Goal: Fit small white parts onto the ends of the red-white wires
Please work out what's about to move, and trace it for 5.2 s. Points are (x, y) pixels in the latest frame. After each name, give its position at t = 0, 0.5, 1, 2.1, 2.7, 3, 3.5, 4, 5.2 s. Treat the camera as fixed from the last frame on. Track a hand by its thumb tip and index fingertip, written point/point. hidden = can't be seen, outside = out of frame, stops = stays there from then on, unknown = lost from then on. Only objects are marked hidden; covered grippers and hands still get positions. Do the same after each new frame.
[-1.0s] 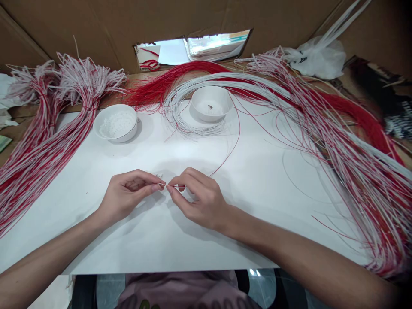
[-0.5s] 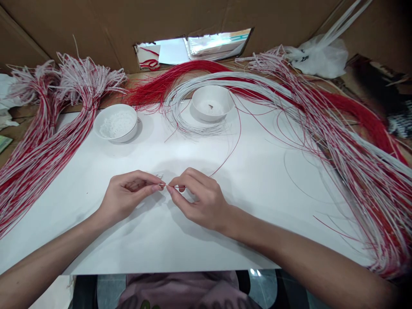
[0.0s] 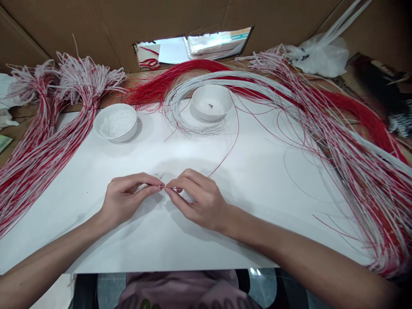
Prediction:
left hand: (159, 187)/(161, 185) (159, 189)/(161, 186) (159, 187)/(161, 186) (153, 175)/(156, 169) (155, 176)/(157, 174) (158, 181)/(160, 179) (158, 182)/(160, 179) (160, 184)/(161, 181) (160, 187)/(161, 185)
right hand: (171, 189)/(168, 190) (171, 190)/(167, 191) (169, 189)/(165, 190) (174, 181)/(170, 184) (174, 181)/(171, 183) (174, 183)/(171, 186) (175, 183)/(171, 188) (174, 184)/(170, 188) (173, 187)/(169, 190)

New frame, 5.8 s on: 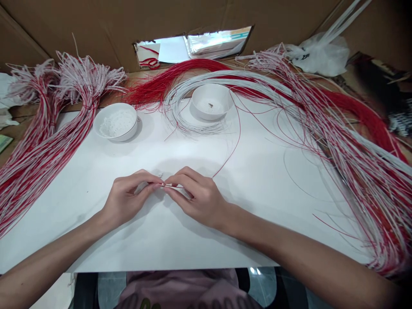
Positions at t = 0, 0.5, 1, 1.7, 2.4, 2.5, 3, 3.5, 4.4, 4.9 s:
small white plastic part: hidden hidden hidden (161, 176) (163, 180) (163, 180) (163, 180) (163, 181) (164, 184) (165, 185)
left hand: (159, 186)/(163, 185) (155, 181)/(157, 180) (156, 175)/(160, 170) (157, 176)/(158, 175) (161, 181)/(161, 178) (162, 181)/(161, 179) (162, 182)/(162, 179) (161, 182)/(160, 179) (162, 185)/(161, 182) (160, 185)/(165, 183)
right hand: (170, 187)/(166, 186) (185, 182)/(177, 182) (177, 178)/(173, 181) (174, 180)/(172, 182) (174, 182)/(170, 185) (174, 182)/(170, 184) (174, 183)/(170, 186) (174, 184)/(170, 187) (174, 184)/(170, 188) (169, 187)/(166, 184)

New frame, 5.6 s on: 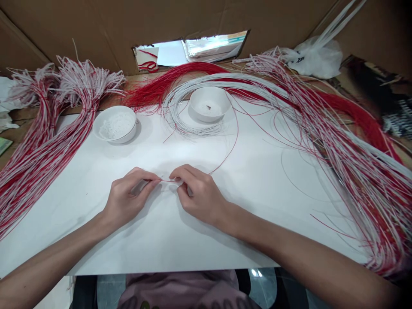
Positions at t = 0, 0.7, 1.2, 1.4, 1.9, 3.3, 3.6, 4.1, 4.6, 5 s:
thin red-white wire: (225, 160) (233, 163) (233, 163) (232, 163) (231, 164) (230, 161) stops
left hand: (156, 182)/(160, 181) (157, 174)/(166, 173) (156, 175)/(159, 174) (158, 176)/(159, 174) (161, 175)/(159, 171) (162, 180)/(162, 176) stops
right hand: (182, 183)/(170, 182) (177, 176)/(175, 178) (176, 177)/(174, 180) (175, 177)/(174, 179) (173, 176)/(172, 179) (173, 179)/(170, 180) stops

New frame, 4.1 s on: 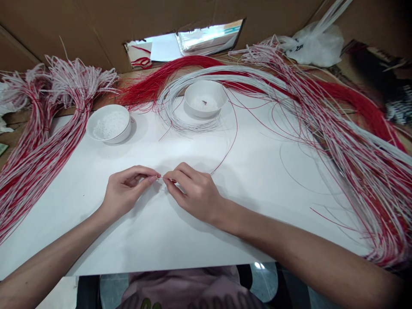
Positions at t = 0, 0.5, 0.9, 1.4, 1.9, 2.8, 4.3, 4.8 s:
thin red-white wire: (225, 157) (224, 157) (223, 157) (224, 157) (222, 157) (222, 157) (216, 169) (217, 166)
left hand: (156, 179)/(157, 175) (157, 180)/(157, 176) (157, 179)/(157, 177) (155, 179)/(158, 178) (157, 181)/(159, 181) stops

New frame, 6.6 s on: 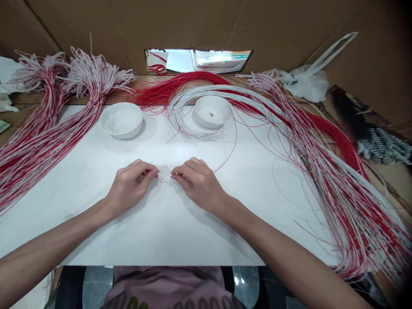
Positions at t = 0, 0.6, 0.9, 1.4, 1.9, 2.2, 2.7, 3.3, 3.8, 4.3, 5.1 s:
thin red-white wire: (226, 160) (232, 164) (234, 165) (230, 163) stops
left hand: (154, 172)/(158, 175) (161, 181)/(160, 176) (160, 179)/(163, 175) (159, 175)/(161, 175) (162, 177)/(161, 176) (163, 178)/(162, 177) (163, 177)/(162, 177) (164, 179)/(164, 178) (164, 178)/(162, 178) (165, 180)/(165, 178) (163, 181)/(167, 180)
right hand: (174, 174)/(174, 177) (176, 174)/(173, 177) (178, 173)/(175, 176) (175, 176)/(171, 178) (174, 179)/(170, 180) (174, 180)/(169, 181) stops

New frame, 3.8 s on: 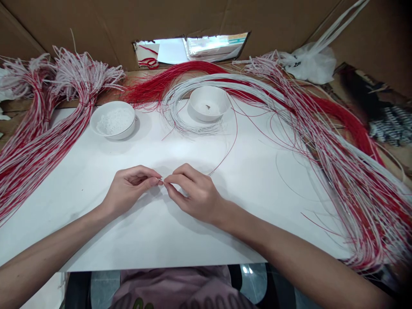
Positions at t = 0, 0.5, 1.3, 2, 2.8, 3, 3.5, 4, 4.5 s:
right hand: (170, 182)/(165, 185) (171, 182)/(167, 184) (170, 183)/(166, 183) (170, 184)/(166, 184) (168, 181)/(165, 181) (167, 182)/(164, 183) (181, 177)/(171, 175) (176, 172)/(173, 175) (173, 173)/(170, 177)

